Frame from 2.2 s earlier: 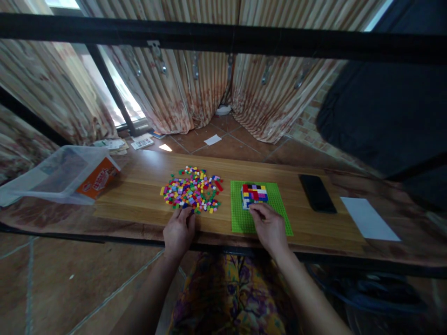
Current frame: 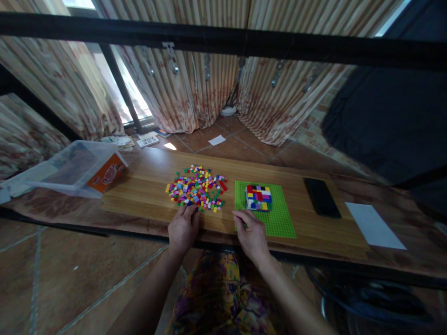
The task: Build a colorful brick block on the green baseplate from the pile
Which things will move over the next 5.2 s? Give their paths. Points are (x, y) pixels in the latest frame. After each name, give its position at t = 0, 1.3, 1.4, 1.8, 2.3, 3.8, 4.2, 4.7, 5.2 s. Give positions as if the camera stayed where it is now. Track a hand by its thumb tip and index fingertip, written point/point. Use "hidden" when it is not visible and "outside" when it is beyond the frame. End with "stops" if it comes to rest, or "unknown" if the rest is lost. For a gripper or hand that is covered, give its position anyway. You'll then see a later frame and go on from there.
small orange brick: hidden (217, 225) (221, 230) (227, 236) hidden hidden hidden hidden hidden
small purple brick: hidden hidden hidden (231, 240) (257, 202) hidden hidden hidden hidden
left hand: (197, 213)/(197, 208) (220, 229)/(221, 229) (226, 233)/(225, 236) (232, 239)/(230, 244) (226, 235)/(220, 240) (201, 215)/(201, 217) (195, 207)/(193, 206) stops
right hand: (238, 216)/(231, 214) (223, 230)/(218, 227) (226, 235)/(222, 228) (236, 244)/(229, 237) (258, 204)/(253, 203) (256, 206)/(248, 204) (256, 207)/(249, 201) (225, 205)/(217, 203) (230, 209)/(224, 210)

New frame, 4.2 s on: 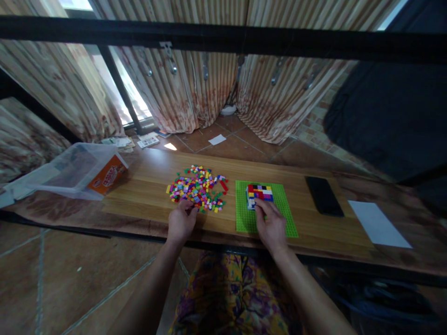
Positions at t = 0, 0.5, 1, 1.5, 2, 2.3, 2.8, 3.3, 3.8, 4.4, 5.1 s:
small green brick: hidden hidden (228, 208) (263, 201) (261, 199) (260, 200) (268, 204) (258, 202) hidden hidden hidden
right hand: (257, 207)/(250, 201) (226, 205)/(218, 203) (231, 209)/(225, 211) (267, 204)/(262, 203) (264, 202)/(259, 200) (264, 202)/(259, 201) (270, 204)/(266, 205) (260, 204)/(257, 204) (258, 204)/(254, 204) (262, 208)/(255, 201) (229, 204)/(222, 201)

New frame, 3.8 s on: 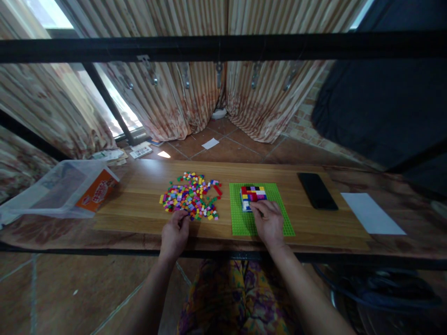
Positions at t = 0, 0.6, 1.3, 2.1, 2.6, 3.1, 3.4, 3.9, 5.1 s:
right hand: (252, 206)/(248, 207) (257, 210)/(249, 203) (224, 209)/(216, 207) (219, 208)/(216, 210) (259, 211)/(256, 209) (254, 205)/(252, 205) (254, 204)/(252, 204) (251, 203)/(253, 200) (227, 207)/(222, 208)

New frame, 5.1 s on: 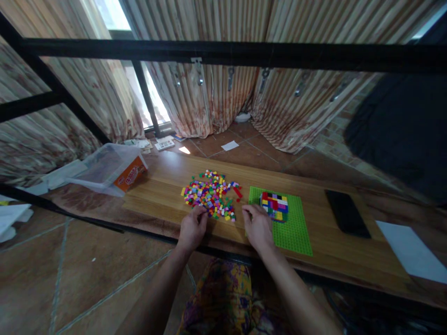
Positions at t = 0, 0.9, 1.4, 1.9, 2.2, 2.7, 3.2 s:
small lilac brick: hidden hidden (256, 216) (263, 209) (264, 208) (267, 208) hidden
left hand: (207, 215)/(207, 214) (206, 215)/(208, 214) (215, 215)/(215, 213) (258, 206)/(262, 207) (262, 206)/(263, 207) stops
right hand: (246, 211)/(240, 210) (218, 196)/(215, 199) (259, 218)/(254, 216) (268, 208)/(264, 210) (269, 207)/(265, 210) (277, 217)/(268, 208) (277, 220)/(267, 208)

